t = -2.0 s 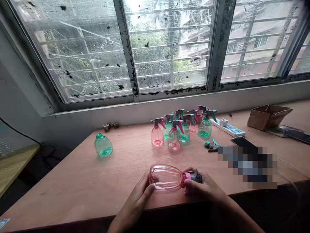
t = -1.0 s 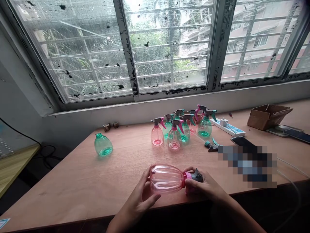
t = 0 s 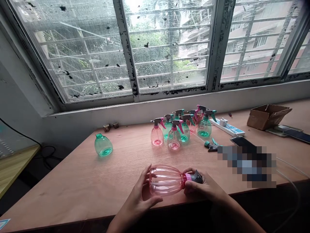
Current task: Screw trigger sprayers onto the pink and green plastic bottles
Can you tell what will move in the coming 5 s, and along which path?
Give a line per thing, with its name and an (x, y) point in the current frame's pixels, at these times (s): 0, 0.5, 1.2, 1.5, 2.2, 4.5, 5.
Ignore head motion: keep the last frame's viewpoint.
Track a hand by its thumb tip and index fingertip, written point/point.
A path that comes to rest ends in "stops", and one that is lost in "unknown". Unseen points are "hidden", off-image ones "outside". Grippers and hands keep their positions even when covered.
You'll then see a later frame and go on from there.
pink spray bottle: (170, 180) (171, 181) (170, 181) (169, 178) (171, 153) (163, 142) (163, 142)
green plastic bottle: (103, 146) (103, 146) (103, 146) (103, 146) (103, 146) (125, 138) (138, 177)
green and grey trigger sprayer: (212, 147) (212, 147) (212, 147) (212, 147) (212, 147) hidden (190, 170)
left hand: (161, 199)/(151, 164) (161, 196)/(154, 167) (160, 199)/(150, 163) (161, 196)/(157, 170) (163, 197)/(162, 172) (128, 135)/(123, 132) (142, 186)/(132, 166)
right hand: (184, 183)/(183, 178) (184, 183)/(182, 177) (192, 175)/(184, 174) (222, 186)/(189, 168) (170, 161)/(171, 142) unknown

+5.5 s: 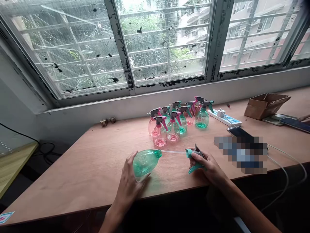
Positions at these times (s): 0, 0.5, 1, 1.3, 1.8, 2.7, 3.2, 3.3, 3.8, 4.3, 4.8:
green plastic bottle: (145, 163) (149, 165) (156, 166) (156, 168) (157, 168) (158, 170) stops
green and grey trigger sprayer: (195, 158) (191, 161) (182, 163) (183, 165) (184, 166) (184, 167) stops
left hand: (147, 171)/(137, 153) (150, 176)/(144, 156) (157, 179)/(143, 154) (156, 182)/(145, 155) (154, 182)/(145, 155) (156, 187)/(146, 156) stops
right hand: (193, 153)/(188, 151) (190, 155)/(185, 155) (176, 162)/(175, 156) (175, 166)/(176, 163) (176, 168)/(177, 164) stops

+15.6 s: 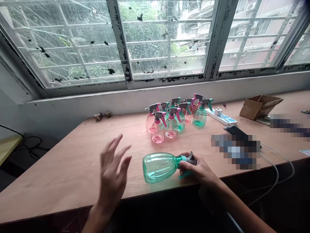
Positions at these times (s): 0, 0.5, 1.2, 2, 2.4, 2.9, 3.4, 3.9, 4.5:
left hand: (131, 156)/(130, 144) (153, 177)/(147, 154) (154, 185)/(143, 152) (156, 185)/(145, 151) (154, 185)/(144, 153) stops

